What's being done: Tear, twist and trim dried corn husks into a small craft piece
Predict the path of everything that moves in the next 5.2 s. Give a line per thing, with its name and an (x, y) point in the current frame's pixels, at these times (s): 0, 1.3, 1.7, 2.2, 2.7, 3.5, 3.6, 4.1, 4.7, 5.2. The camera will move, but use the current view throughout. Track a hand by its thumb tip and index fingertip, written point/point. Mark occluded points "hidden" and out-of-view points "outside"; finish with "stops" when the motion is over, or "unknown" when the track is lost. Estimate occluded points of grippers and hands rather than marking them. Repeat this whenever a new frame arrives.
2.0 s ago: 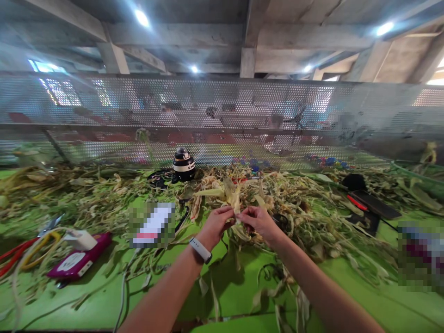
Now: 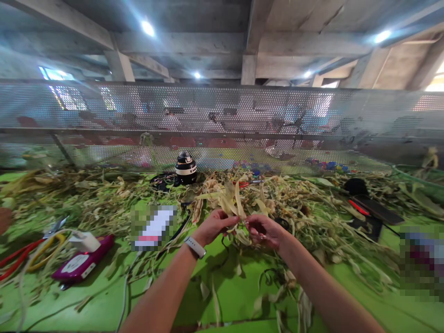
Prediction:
pale dried corn husk piece: (238, 207) (235, 208) (234, 209) (227, 202) (233, 205) (227, 201) stops
left hand: (241, 218)/(240, 222) (237, 228)/(241, 210) (240, 212)/(243, 208) (236, 208)/(237, 208) (239, 223)/(244, 213) (234, 211)/(236, 206) (234, 211)/(236, 206) (236, 211)/(237, 207) (237, 211)/(239, 209) (239, 213)/(241, 208)
right hand: (247, 220)/(252, 226) (240, 224)/(242, 230) (240, 228)/(244, 235) (236, 216)/(234, 222) (244, 222)/(242, 225) (240, 214)/(239, 213) (240, 215)/(240, 213) (246, 209)/(243, 210) (247, 208)/(248, 211) (247, 209)/(247, 212)

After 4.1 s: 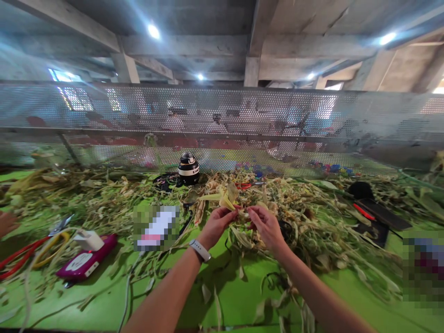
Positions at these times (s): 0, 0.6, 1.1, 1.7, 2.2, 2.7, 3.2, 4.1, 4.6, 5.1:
pale dried corn husk piece: (229, 203) (230, 201) (231, 200) (234, 201) (234, 202) (231, 202) (231, 203) (232, 206) (242, 204) (253, 210)
left hand: (238, 213)/(240, 208) (240, 213)/(242, 211) (241, 215)/(244, 210) (241, 216)/(242, 209) (242, 217)/(245, 212) (241, 215)/(242, 210) (243, 216)/(245, 212) (245, 218)/(245, 215) (218, 200)/(218, 215) (205, 191)/(209, 195)
right hand: (249, 211)/(246, 212) (250, 211)/(251, 213) (250, 211)/(250, 214) (246, 215)/(249, 216) (249, 215)/(251, 218) (250, 214)/(252, 218) (247, 221)/(242, 213) (245, 219)/(248, 228) (267, 204)/(264, 213) (275, 201)/(274, 203)

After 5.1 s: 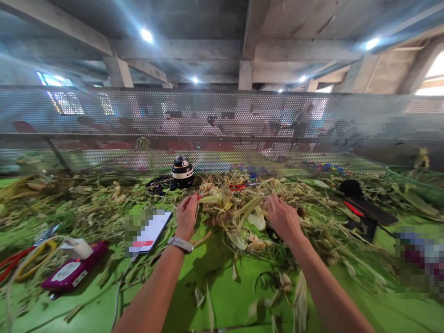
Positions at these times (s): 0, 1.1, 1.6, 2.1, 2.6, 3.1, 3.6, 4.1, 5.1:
pale dried corn husk piece: (246, 211) (246, 213) (248, 215) (247, 214) (251, 216) (249, 217) (216, 184) (222, 186) (246, 203)
left hand: (198, 193)/(202, 197) (238, 220)/(242, 223) (237, 225)/(234, 233) (234, 225)/(235, 227) (238, 228)/(239, 233) (239, 228)/(238, 236) (216, 203)/(219, 202) (220, 204)/(223, 206) (238, 221)/(238, 224)
right hand: (267, 201)/(266, 203) (259, 207)/(259, 210) (262, 206)/(261, 211) (264, 203)/(265, 215) (266, 202)/(268, 214) (263, 204)/(265, 213) (253, 223)/(252, 225) (256, 232)/(255, 233) (253, 211)/(256, 213)

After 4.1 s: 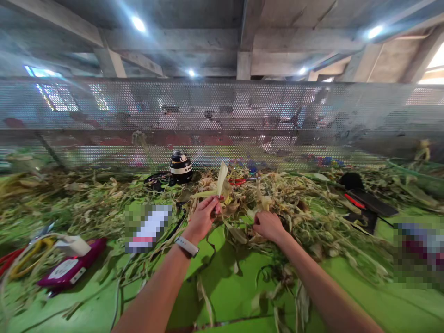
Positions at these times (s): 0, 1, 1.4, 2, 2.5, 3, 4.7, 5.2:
pale dried corn husk piece: (221, 180) (247, 197) (245, 194) (251, 206) (249, 222) (250, 219) (253, 206) (246, 218)
left hand: (220, 199)/(223, 200) (239, 215)/(239, 218) (236, 213)/(237, 213) (241, 219)/(240, 218) (241, 226)/(240, 227) (235, 223)/(237, 224) (238, 212)/(237, 213) unknown
right hand: (257, 226)/(256, 227) (254, 205)/(257, 207) (250, 208)/(248, 218) (251, 210)/(256, 218) (251, 211)/(254, 218) (264, 225)/(265, 230) (244, 219)/(242, 223) (249, 214)/(246, 217)

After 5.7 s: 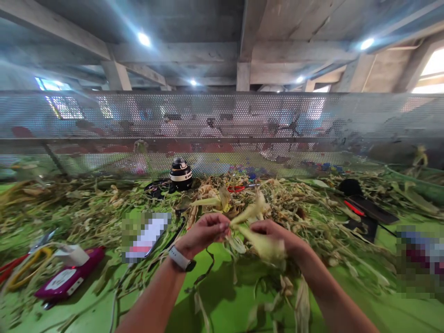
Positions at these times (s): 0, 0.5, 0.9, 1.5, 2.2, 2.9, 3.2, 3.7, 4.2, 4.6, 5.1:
pale dried corn husk piece: (248, 224) (237, 211) (244, 207) (246, 207) (247, 218) (243, 233) (245, 230) (249, 232) (239, 207) (237, 210) (240, 215)
left hand: (226, 228)/(226, 229) (229, 212)/(229, 210) (235, 216)/(234, 208) (238, 221)/(237, 213) (242, 222)/(243, 218) (247, 227)/(247, 232) (248, 231)/(249, 233) (244, 232)/(246, 231) (241, 224)/(240, 220) (241, 223)/(241, 220) (237, 222)/(237, 220)
right hand: (246, 237)/(248, 244) (242, 229)/(240, 235) (243, 219)/(245, 224) (238, 228)/(238, 233) (243, 225)/(244, 230) (242, 226)/(243, 230) (244, 222)/(246, 227) (248, 218)/(249, 223) (240, 233)/(240, 231) (241, 229)/(242, 248) (244, 223)/(243, 231)

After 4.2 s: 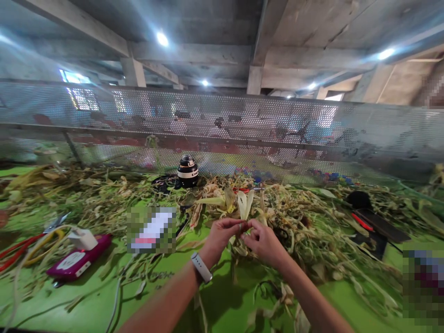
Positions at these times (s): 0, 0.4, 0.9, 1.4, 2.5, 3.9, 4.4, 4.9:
pale dried corn husk piece: (244, 209) (242, 212) (245, 217) (250, 223) (246, 224) (239, 250) (235, 240) (242, 241)
left hand: (245, 226)/(244, 222) (246, 224)/(245, 222) (242, 224)/(242, 222) (243, 229)/(243, 227) (246, 229)/(246, 227) (248, 240)/(247, 244) (243, 228)/(242, 237) (242, 241)/(242, 236)
right hand: (243, 235)/(243, 233) (246, 231)/(245, 250) (248, 226)/(247, 233) (251, 231)/(259, 239) (251, 221)/(254, 229) (250, 219)/(257, 230) (249, 221)/(251, 232) (247, 227)/(253, 240)

